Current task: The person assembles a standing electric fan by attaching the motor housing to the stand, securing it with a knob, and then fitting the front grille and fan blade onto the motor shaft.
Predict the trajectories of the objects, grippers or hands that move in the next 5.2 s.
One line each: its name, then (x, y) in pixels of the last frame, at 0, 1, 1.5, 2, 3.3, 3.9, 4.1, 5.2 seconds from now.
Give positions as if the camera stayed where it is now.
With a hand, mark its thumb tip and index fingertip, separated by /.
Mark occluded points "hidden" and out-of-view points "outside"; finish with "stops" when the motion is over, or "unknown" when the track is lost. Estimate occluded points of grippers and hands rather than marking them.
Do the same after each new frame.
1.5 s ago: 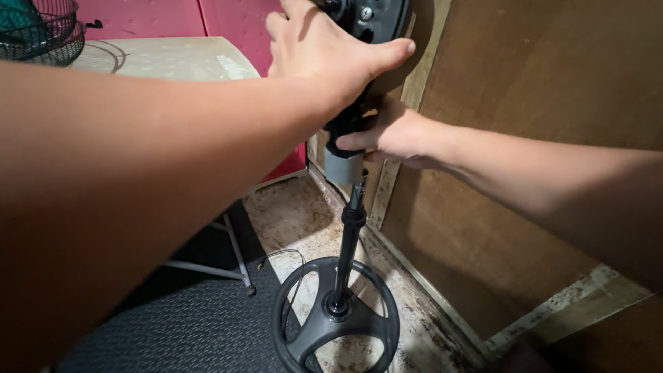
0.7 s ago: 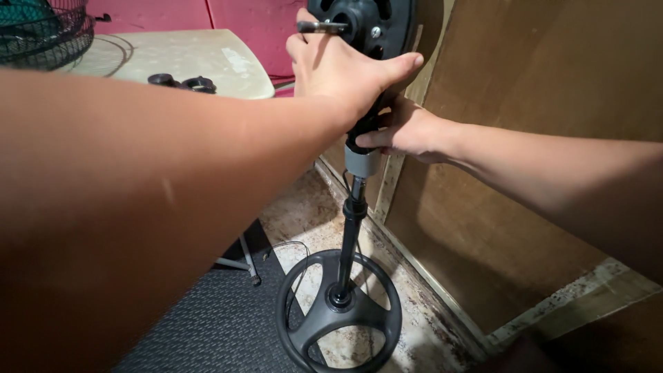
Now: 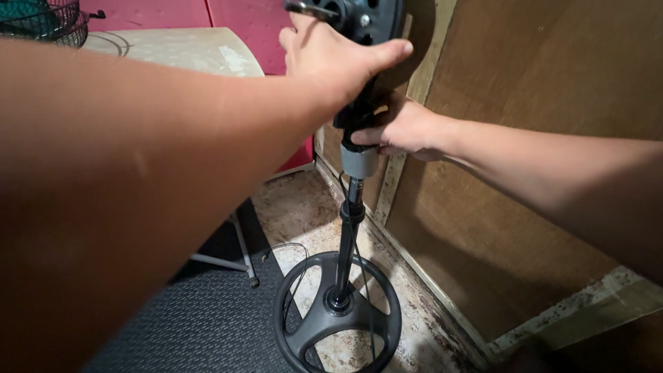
black fan motor housing: (369, 41) (385, 79) (381, 80) (380, 80) (365, 86) stops
left hand: (402, 49)/(309, 14) (420, 97)/(327, 44) (414, 90)/(313, 45) (417, 92)/(314, 54) (386, 144)/(369, 143) (387, 141)/(364, 141) (387, 142)/(364, 144) (388, 142)/(367, 146)
right hand: (355, 141)/(352, 116) (371, 163)/(371, 138) (423, 101)/(398, 107) (371, 160)/(366, 149) (366, 166)/(368, 140) (371, 163)/(370, 142) (381, 161)/(373, 142) (382, 153)/(381, 160)

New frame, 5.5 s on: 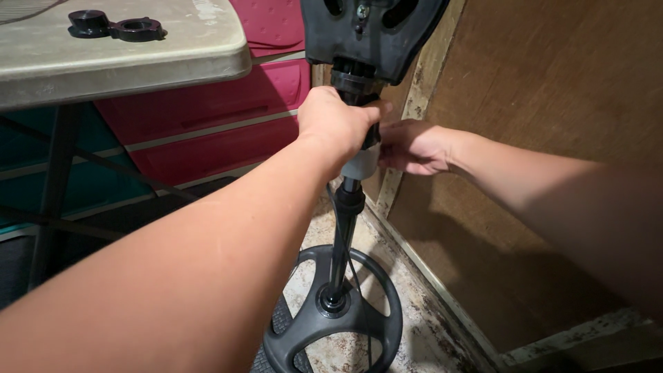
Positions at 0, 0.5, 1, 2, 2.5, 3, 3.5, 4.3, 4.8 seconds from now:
right hand: (378, 132)/(373, 138) (375, 115)/(375, 147) (372, 131)/(376, 157) (370, 132)/(364, 139) (373, 134)/(369, 141) (370, 130)/(368, 144) (369, 134)/(370, 151) (372, 139)/(377, 160) (369, 138)/(371, 158)

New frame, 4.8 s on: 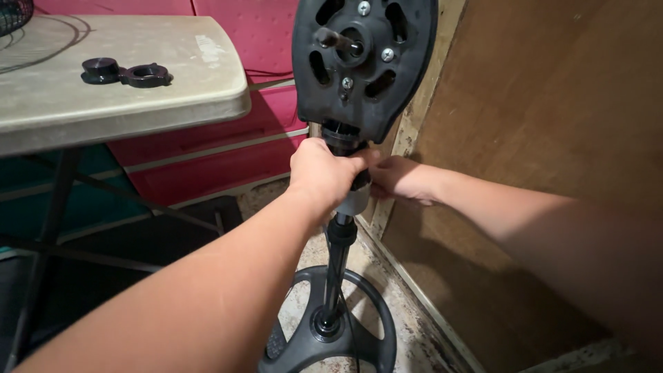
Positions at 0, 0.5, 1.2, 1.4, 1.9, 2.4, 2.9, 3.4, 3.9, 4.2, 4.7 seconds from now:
right hand: (365, 168)/(368, 187) (357, 166)/(362, 183) (368, 174)/(373, 186) (372, 174)/(373, 183) (369, 170)/(367, 184) (363, 176)/(375, 186) (370, 164)/(367, 180) (371, 171)/(379, 186) (380, 154)/(376, 196) (374, 178)/(378, 185) (372, 157)/(361, 187)

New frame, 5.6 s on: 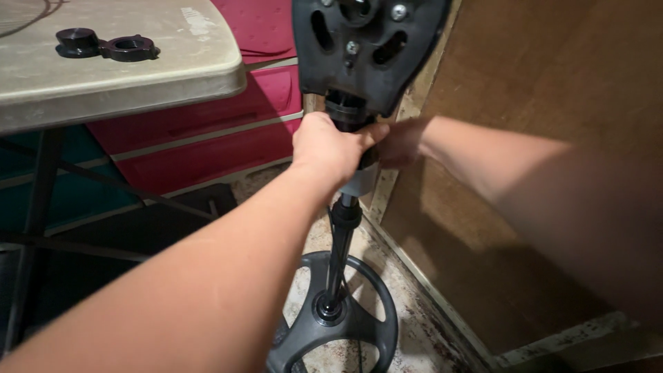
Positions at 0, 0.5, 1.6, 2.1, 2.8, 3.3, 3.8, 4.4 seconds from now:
black fan motor housing: (356, 54) (357, 53) (358, 48) (355, 50) (354, 52) (358, 45) (346, 49) (337, 51)
left hand: (385, 132)/(357, 132) (385, 132)/(360, 136) (384, 128)/(358, 132) (387, 126)/(363, 129) (386, 127)/(362, 130) (384, 126)/(356, 130) (375, 126)/(353, 133) (362, 129)/(348, 125)
right hand: (373, 151)/(376, 163) (376, 149)/(360, 153) (373, 149)/(368, 159) (371, 143)/(385, 165) (378, 159)/(368, 151) (371, 136)/(361, 150) (391, 163)/(374, 141) (389, 181)/(370, 158)

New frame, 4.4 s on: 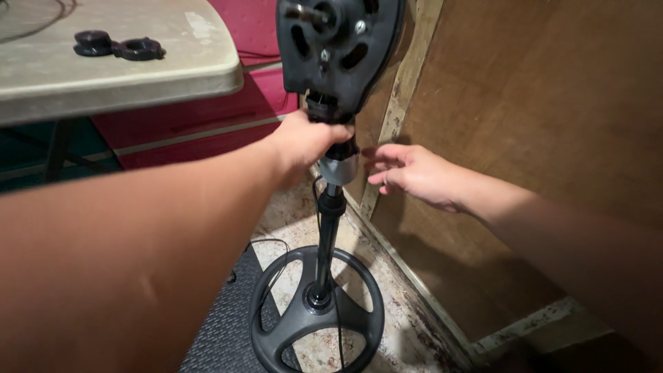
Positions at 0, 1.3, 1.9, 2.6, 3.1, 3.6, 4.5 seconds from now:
black fan motor housing: (331, 58) (343, 77) stops
left hand: (352, 130)/(341, 126) (231, 67)/(254, 78) outside unknown
right hand: (376, 178)/(360, 156) (448, 44)/(448, 50) outside outside outside outside outside

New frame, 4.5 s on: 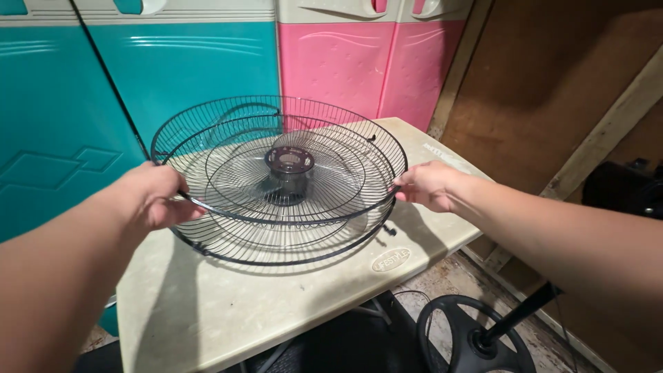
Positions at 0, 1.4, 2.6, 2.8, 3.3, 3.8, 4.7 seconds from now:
black wire rear fan grille: (288, 160) outside outside outside (660, 244) (662, 236) (656, 232)
left hand: (186, 189)/(186, 172) (542, 99)/(543, 117) (582, 166)/(577, 181) (575, 168)/(576, 180) (562, 163)/(561, 175) (587, 147)/(575, 158) (546, 184)/(544, 192)
right hand: (398, 179)/(397, 179) outside outside outside outside outside outside

